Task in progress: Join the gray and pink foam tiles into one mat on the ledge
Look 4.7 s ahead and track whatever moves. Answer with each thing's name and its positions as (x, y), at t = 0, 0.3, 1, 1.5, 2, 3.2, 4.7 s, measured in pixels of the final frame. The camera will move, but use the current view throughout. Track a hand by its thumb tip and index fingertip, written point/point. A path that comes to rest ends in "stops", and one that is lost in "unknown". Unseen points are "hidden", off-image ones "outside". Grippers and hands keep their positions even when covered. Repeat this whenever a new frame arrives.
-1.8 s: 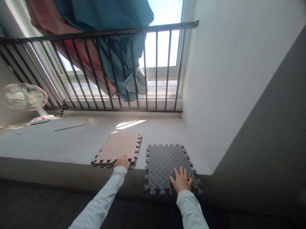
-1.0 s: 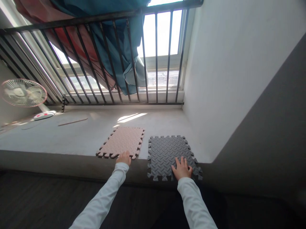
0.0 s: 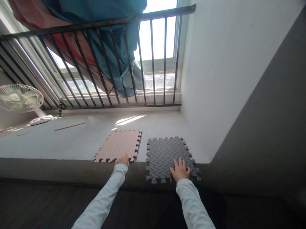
gray foam tile: (170, 157) (169, 158) (169, 158) (161, 148) (122, 145) stops
left hand: (127, 159)/(127, 159) (127, 160)/(127, 159) (146, 182)/(146, 175) (138, 153)/(140, 151) (90, 150)/(91, 144) (126, 160)/(125, 158) (127, 160)/(125, 155)

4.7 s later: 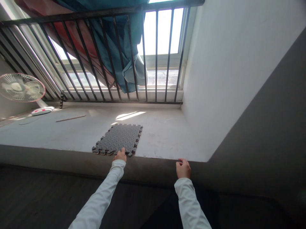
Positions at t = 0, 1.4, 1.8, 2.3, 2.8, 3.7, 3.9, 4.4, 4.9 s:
gray foam tile: (120, 139) (120, 139) (138, 140) (168, 146) (172, 146) (177, 143) (194, 146) stops
pink foam tile: (119, 140) (119, 140) (119, 140) (119, 140) (119, 140) (119, 140) (119, 140) (118, 140) (127, 140)
left hand: (125, 154)/(124, 149) (125, 153)/(124, 152) (152, 151)/(151, 150) (159, 162)/(157, 153) (156, 162)/(156, 156) (156, 156)/(158, 151) (140, 151)/(143, 149) (134, 150)/(137, 150) (146, 147)/(150, 144)
right hand: (179, 162)/(178, 160) (178, 163)/(176, 161) (180, 161)/(179, 158) (185, 162)/(184, 157) (180, 163)/(179, 158) (175, 164)/(175, 158) stops

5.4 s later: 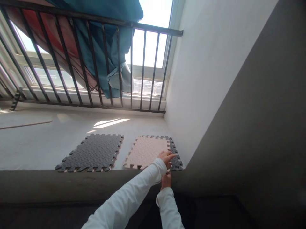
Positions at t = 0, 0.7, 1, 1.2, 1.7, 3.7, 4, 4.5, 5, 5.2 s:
pink foam tile: (148, 152) (153, 152) (152, 152) (151, 153) (150, 152) (156, 129) stops
left hand: (170, 164)/(175, 155) (134, 169)/(133, 156) (124, 162)/(126, 155) (115, 162)/(120, 159) (117, 158)/(119, 160) (108, 160)/(103, 156) (106, 161)/(101, 157) stops
right hand: (161, 170)/(163, 168) (165, 167)/(167, 167) (165, 166)/(167, 167) (164, 166)/(166, 168) (163, 167)/(166, 169) (166, 137)/(167, 138) (166, 137)/(167, 139) stops

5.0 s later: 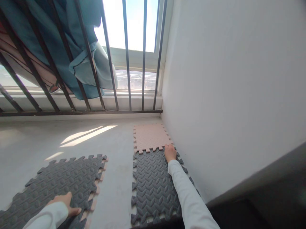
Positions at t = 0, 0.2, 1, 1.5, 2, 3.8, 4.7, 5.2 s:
gray foam tile: (56, 192) (56, 192) (56, 192) (56, 192) (56, 192) (56, 192) (53, 198) (54, 195)
left hand: (75, 209)/(69, 199) (75, 209)/(69, 199) (77, 207)/(71, 201) (78, 207)/(70, 201) (78, 208)/(72, 202) (80, 206)/(75, 197) outside (66, 223)/(67, 218)
right hand: (167, 147)/(165, 147) (166, 147)/(165, 148) (157, 155)/(157, 149) (157, 155)/(154, 148) (155, 154)/(152, 148) (143, 183)/(139, 170) outside/(155, 224) outside

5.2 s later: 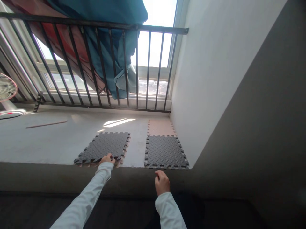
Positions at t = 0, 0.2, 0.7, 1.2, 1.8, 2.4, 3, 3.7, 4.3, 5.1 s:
gray foam tile: (105, 147) (110, 138) (108, 132) (107, 126) (123, 147) (126, 147) stops
left hand: (113, 158)/(112, 157) (122, 143)/(122, 143) unknown
right hand: (159, 176)/(153, 172) (158, 177)/(152, 173) (158, 178)/(153, 176) (156, 176)/(151, 175) (156, 177)/(152, 175) (156, 176)/(151, 175) (155, 177)/(151, 175) (155, 178)/(150, 176) (153, 176)/(149, 174) (161, 167)/(162, 160)

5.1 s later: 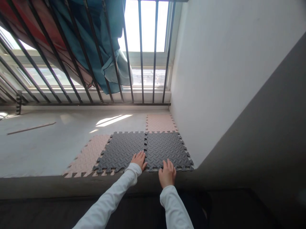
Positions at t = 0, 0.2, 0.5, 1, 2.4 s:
left hand: (145, 163)/(146, 154) (144, 159)/(144, 152) (143, 156)/(145, 154) (147, 158)/(147, 154) (151, 140)/(149, 136)

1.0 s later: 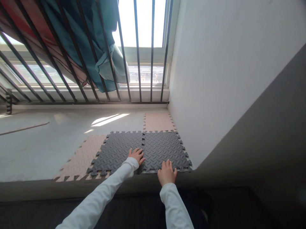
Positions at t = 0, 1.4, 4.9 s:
left hand: (144, 159)/(145, 155) (149, 140)/(147, 135) unknown

